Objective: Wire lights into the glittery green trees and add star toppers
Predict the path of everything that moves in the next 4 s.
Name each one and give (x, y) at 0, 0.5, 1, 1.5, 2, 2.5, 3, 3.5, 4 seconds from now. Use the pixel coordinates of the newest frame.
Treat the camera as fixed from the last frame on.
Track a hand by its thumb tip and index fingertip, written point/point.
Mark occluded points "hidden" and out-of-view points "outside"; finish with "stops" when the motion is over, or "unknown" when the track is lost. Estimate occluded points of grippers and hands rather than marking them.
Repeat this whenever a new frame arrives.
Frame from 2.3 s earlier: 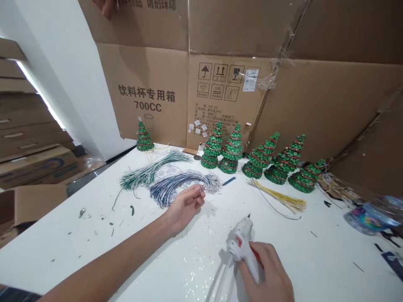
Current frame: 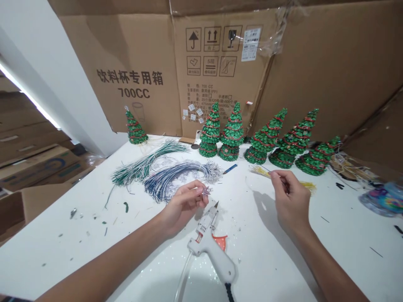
small clear star topper: (206, 191) (209, 192) (212, 194) (215, 195) (216, 197) (217, 198) (217, 199) (218, 201) (221, 203)
thin blue light wire: (269, 173) (253, 184) (247, 193) (249, 193) (247, 194) (245, 196) (244, 200) (249, 204) (249, 191)
left hand: (206, 190)/(203, 193) (209, 190)/(206, 192) (213, 195)/(209, 194) (215, 196)/(212, 195) (216, 199)/(213, 197) (217, 199)/(214, 198) (217, 199)/(213, 198) (218, 201)/(215, 200) (220, 204)/(217, 203)
right hand: (273, 174)/(271, 178) (256, 186)/(256, 192) (251, 191)/(251, 201) (251, 191)/(250, 199) (248, 193)/(247, 201) (247, 194)/(246, 203) (247, 195)/(240, 198) (239, 205)/(235, 203) (237, 205)/(234, 210)

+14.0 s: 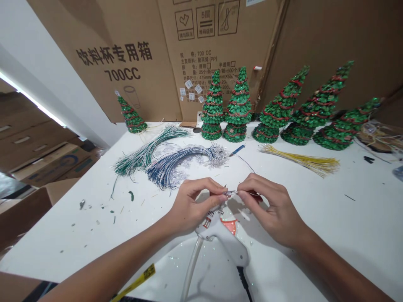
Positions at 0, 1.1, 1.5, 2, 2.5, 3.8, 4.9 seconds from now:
left hand: (228, 199)/(225, 200) (224, 188)/(223, 202) (227, 192)/(223, 195) (226, 195)/(223, 192) (225, 195)/(222, 193) (226, 198)/(228, 194) (224, 194)/(224, 194)

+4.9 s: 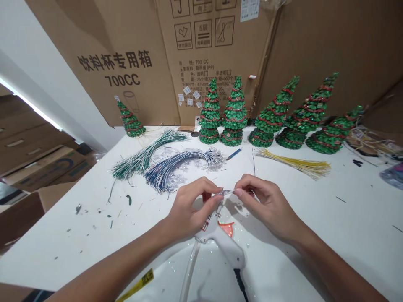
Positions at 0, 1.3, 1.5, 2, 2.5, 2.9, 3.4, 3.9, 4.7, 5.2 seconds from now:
thin blue light wire: (254, 174) (252, 174) (251, 175) (249, 174) (250, 173) (246, 173) (246, 174) (252, 173) stops

